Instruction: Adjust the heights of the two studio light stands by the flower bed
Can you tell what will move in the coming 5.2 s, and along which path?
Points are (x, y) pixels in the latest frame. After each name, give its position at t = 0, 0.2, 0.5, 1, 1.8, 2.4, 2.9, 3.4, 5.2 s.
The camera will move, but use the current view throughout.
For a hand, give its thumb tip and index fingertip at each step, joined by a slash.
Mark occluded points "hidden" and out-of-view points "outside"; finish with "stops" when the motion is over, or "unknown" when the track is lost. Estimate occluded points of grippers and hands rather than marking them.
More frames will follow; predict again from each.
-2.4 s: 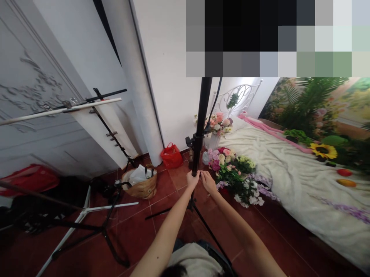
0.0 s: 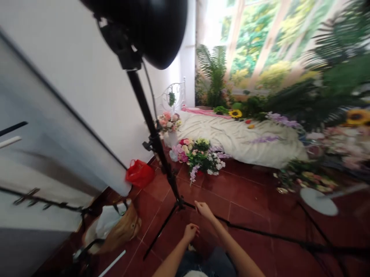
black ZHEYU studio light on tripod stand: (341, 251) (341, 251) (341, 251) (341, 251) outside outside outside outside outside
left hand: (197, 225)/(196, 227) (214, 243)/(213, 245) (255, 261)/(257, 265) outside outside outside outside outside outside
right hand: (195, 200)/(198, 212) (219, 216)/(221, 229) outside outside outside outside outside outside outside

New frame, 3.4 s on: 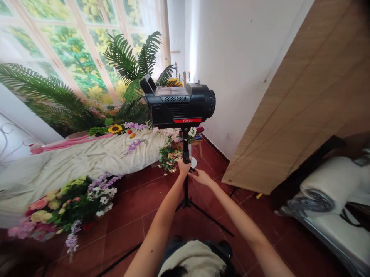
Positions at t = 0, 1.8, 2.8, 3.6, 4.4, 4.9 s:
black ZHEYU studio light on tripod stand: (186, 151) (188, 146) (189, 132) (189, 136) stops
right hand: (189, 174)/(192, 175) (179, 156)/(180, 153) (177, 137)/(181, 136) (185, 161)/(188, 153) (192, 168)/(194, 164) (192, 171)/(194, 166)

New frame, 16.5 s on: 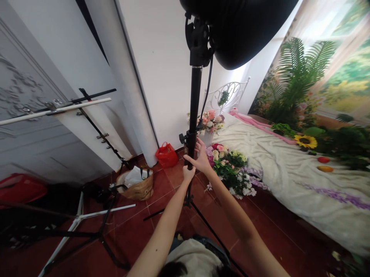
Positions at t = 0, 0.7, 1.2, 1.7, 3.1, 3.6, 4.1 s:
black dome lamp on tripod stand: (191, 138) (193, 129) (192, 150) (191, 161) stops
left hand: (195, 166)/(194, 168) (197, 174)/(193, 171) stops
right hand: (187, 155)/(195, 142) (183, 137)/(192, 127) (184, 156)/(191, 149) (185, 170)/(191, 163) (196, 170)/(193, 170) (195, 167)/(195, 169) (198, 169)/(195, 168)

